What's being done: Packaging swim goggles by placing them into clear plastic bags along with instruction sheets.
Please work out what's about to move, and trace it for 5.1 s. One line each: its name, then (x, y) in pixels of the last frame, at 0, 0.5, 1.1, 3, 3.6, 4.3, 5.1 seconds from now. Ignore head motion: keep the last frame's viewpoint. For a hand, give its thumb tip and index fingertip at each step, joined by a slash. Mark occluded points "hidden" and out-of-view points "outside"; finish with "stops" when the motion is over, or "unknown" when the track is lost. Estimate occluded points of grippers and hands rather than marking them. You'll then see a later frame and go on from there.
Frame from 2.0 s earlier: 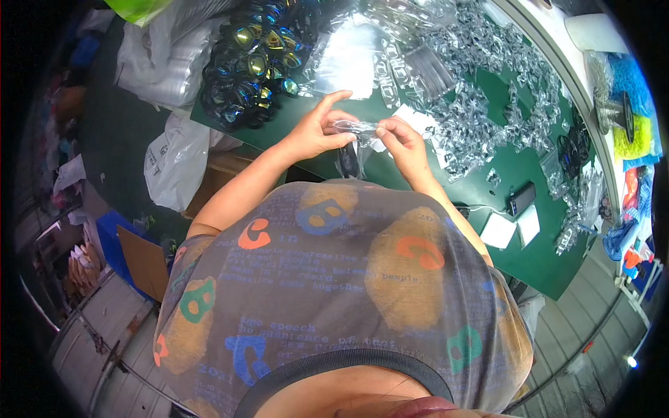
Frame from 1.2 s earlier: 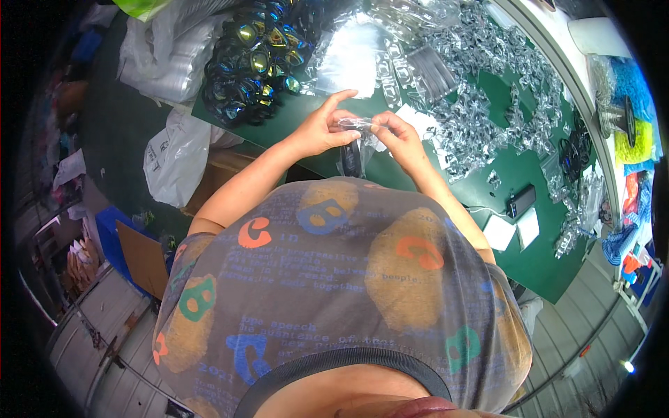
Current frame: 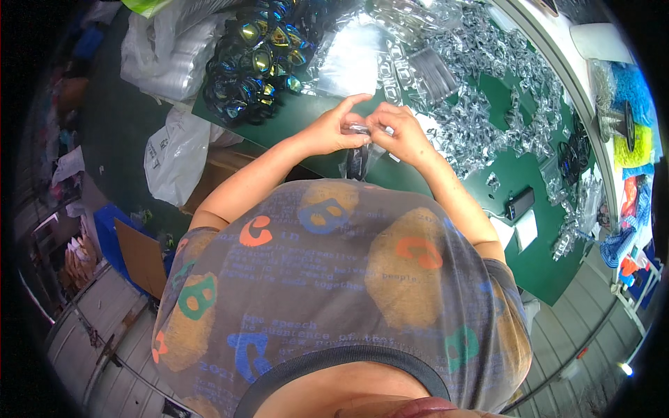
black swim goggles in a clear bag: (358, 154) (359, 155) (358, 155) (354, 134) (355, 138) (357, 136) (435, 167)
left hand: (365, 141)/(369, 99) (368, 142)/(371, 99) (369, 144)/(371, 99) (350, 129)/(348, 126) (352, 133)/(351, 129) (357, 134)/(354, 128) (270, 135)/(267, 134)
right hand: (372, 133)/(371, 127) (374, 131)/(371, 127) (377, 117)/(373, 115) (368, 134)/(365, 127) (369, 135)/(366, 129) (370, 138)/(369, 135) (445, 168)/(443, 164)

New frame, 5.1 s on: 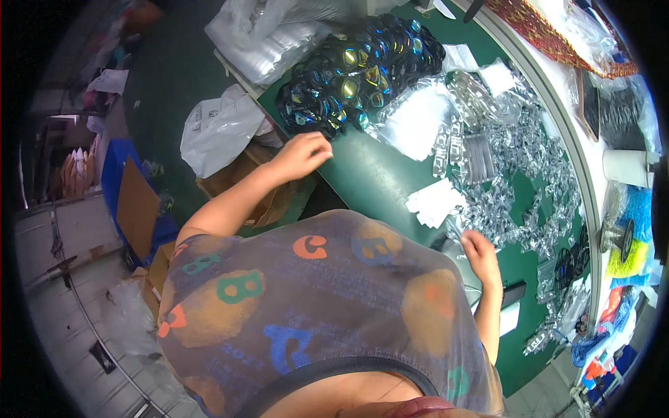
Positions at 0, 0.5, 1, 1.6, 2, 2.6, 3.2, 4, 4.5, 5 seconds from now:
black swim goggles in a clear bag: (456, 238) (466, 350) hidden hidden hidden hidden hidden hidden hidden hidden
black swim goggles with mirrored lenses: hidden hidden (354, 62) (358, 87) (394, 148) (382, 145) (391, 137) (394, 133) (396, 135) (410, 144)
clear plastic lens protector: hidden hidden hidden hidden hidden hidden (447, 146) (452, 145) (456, 151) (407, 161)
left hand: (331, 156)/(328, 154) (307, 105)/(306, 104) (351, 66)/(341, 69) (353, 85)/(349, 73) (375, 141)/(377, 129) (383, 149)/(381, 155) (390, 142)/(392, 149) (387, 138)/(390, 138) (396, 135)/(402, 140) (412, 137)/(417, 148)
right hand: (463, 242)/(463, 238) (473, 356)/(472, 352) (415, 364)/(410, 364) (458, 348)/(465, 348) (382, 185)/(390, 164) (446, 167)/(444, 168) (457, 140)/(463, 140) (467, 144)/(466, 144) (465, 151)/(461, 162) (423, 146)/(424, 143)

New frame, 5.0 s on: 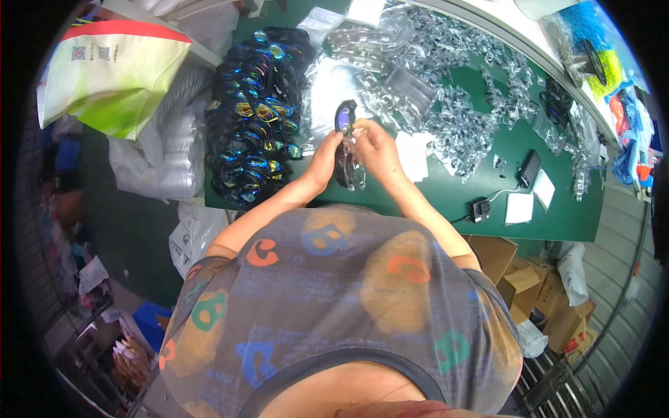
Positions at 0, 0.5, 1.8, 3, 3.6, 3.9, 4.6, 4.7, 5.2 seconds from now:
black swim goggles with mirrored lenses: (344, 141) (348, 149) (353, 166) (348, 163) (348, 162) (347, 153) (352, 151) (348, 150) (319, 131)
folded white instruction sheet: hidden hidden hidden (405, 156) (402, 150) (389, 143) (355, 148) (351, 148) (321, 123)
left hand: (340, 134)/(353, 139) (350, 155)/(348, 153) (356, 163)/(358, 169) (350, 161)/(355, 164) (348, 163)/(357, 163) (345, 154)/(354, 156) (350, 150)/(359, 146) (352, 154)/(357, 147) (322, 132)/(335, 127)
right hand: (356, 135)/(354, 130) (359, 160)/(371, 118) (449, 158)/(450, 157) (403, 161)/(397, 155) (399, 140)/(396, 136) (385, 131)/(380, 129) (361, 134)/(362, 131) (360, 135)/(362, 133) (372, 144)/(358, 141)

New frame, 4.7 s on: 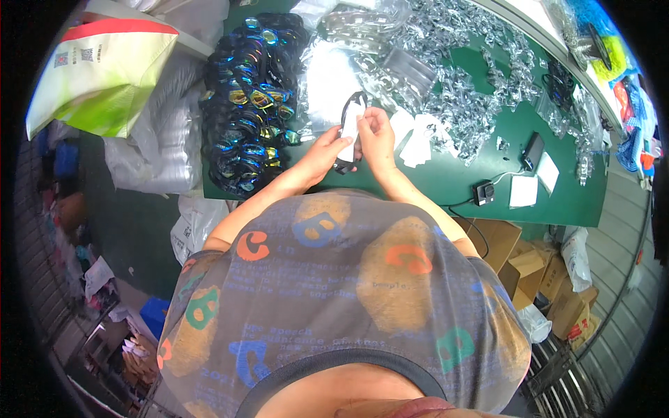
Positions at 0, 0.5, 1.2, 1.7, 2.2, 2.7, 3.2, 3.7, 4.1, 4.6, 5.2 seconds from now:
black swim goggles with mirrored lenses: (348, 134) (317, 114) (350, 124) (335, 149) (332, 168) (386, 179) (417, 169) (413, 155) (419, 145) (416, 135) (432, 145)
folded white instruction sheet: (350, 132) (319, 107) (353, 126) (334, 149) hidden hidden hidden hidden hidden hidden hidden
clear plastic zip bag: hidden hidden hidden hidden (342, 101) (342, 99) (342, 130) (352, 167) (366, 149) (399, 169) (405, 170)
left hand: (352, 138)/(357, 130) (319, 116)/(333, 111) (344, 132)/(357, 134) (333, 131)/(351, 146) (337, 153)/(349, 173) (358, 128)/(360, 121) (363, 173)/(357, 148) (350, 198)/(346, 181) (353, 157)/(353, 156) (393, 167)/(392, 156) (401, 157)/(392, 156)
right hand: (360, 118)/(362, 115) (372, 126)/(358, 124) (363, 77)/(364, 64) (364, 141)/(345, 127) (348, 173)/(334, 152) (380, 196)/(384, 189) (415, 188)/(420, 171) (414, 174)/(416, 161) (408, 168)/(409, 156) (407, 158)/(407, 141) (417, 159)/(418, 147)

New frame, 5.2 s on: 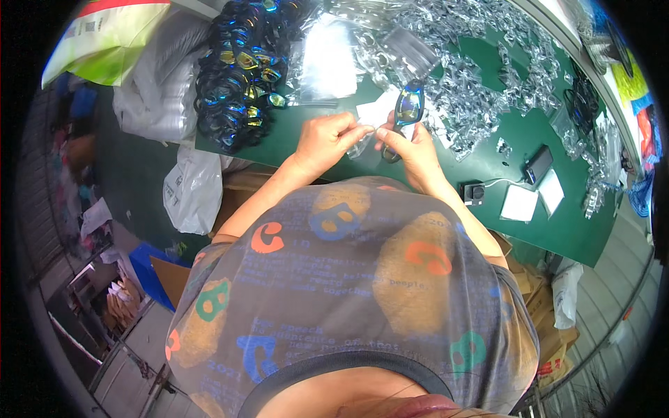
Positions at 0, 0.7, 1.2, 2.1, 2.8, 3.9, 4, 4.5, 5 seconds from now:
black swim goggles with mirrored lenses: (403, 120) (403, 107) (383, 124) (378, 129) (377, 131) (366, 125) (363, 125) (364, 124) (369, 103)
clear plastic zip bag: (365, 141) (372, 137) (361, 119) (372, 111) (371, 112) (363, 120) (361, 121) (363, 124) (369, 106)
left hand: (367, 128)/(358, 126) (372, 131)/(369, 129) (353, 120)/(352, 117) (369, 126)/(369, 122) (365, 145)/(365, 139) (354, 134)/(355, 125) (352, 134)/(354, 129) (368, 146)/(371, 143) (374, 135)/(360, 124)
right hand: (382, 132)/(389, 121) (379, 127)/(387, 113) (371, 133)/(384, 111) (373, 137)/(376, 139) (375, 142)/(371, 135) (372, 142)/(372, 128) (372, 143)/(372, 131) (375, 129)/(378, 135) (378, 113)/(383, 121)

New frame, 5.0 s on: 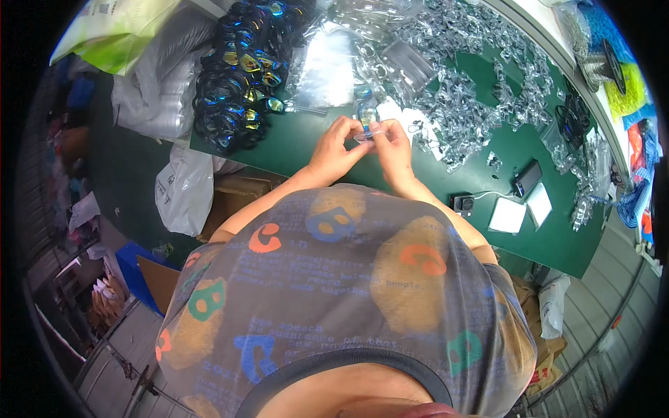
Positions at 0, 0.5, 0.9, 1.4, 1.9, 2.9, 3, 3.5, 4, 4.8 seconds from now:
black swim goggles with mirrored lenses: (367, 113) (372, 142) (374, 174) (367, 173) (367, 165) (372, 164) (372, 166) (375, 172) (372, 171) (359, 166)
clear plastic zip bag: (367, 116) (373, 146) (373, 172) (367, 173) (369, 165) (374, 163) (371, 164) (376, 167) (374, 166) (359, 160)
left hand: (369, 144)/(356, 133) (365, 154)/(357, 152) (365, 168)/(357, 163) (372, 156)/(374, 149) (377, 152)/(376, 149) (367, 169)/(368, 159) (367, 177)/(369, 159) (368, 159)/(367, 156) (371, 156)/(369, 151) (355, 147)/(354, 132)
right hand: (374, 124)/(378, 131) (387, 150)/(386, 142) (384, 144)/(362, 159) (380, 141)/(361, 156) (380, 145)/(364, 151) (384, 136)/(364, 150) (385, 135)/(364, 148) (394, 140)/(371, 150) (388, 158)/(389, 155) (386, 147)/(384, 146)

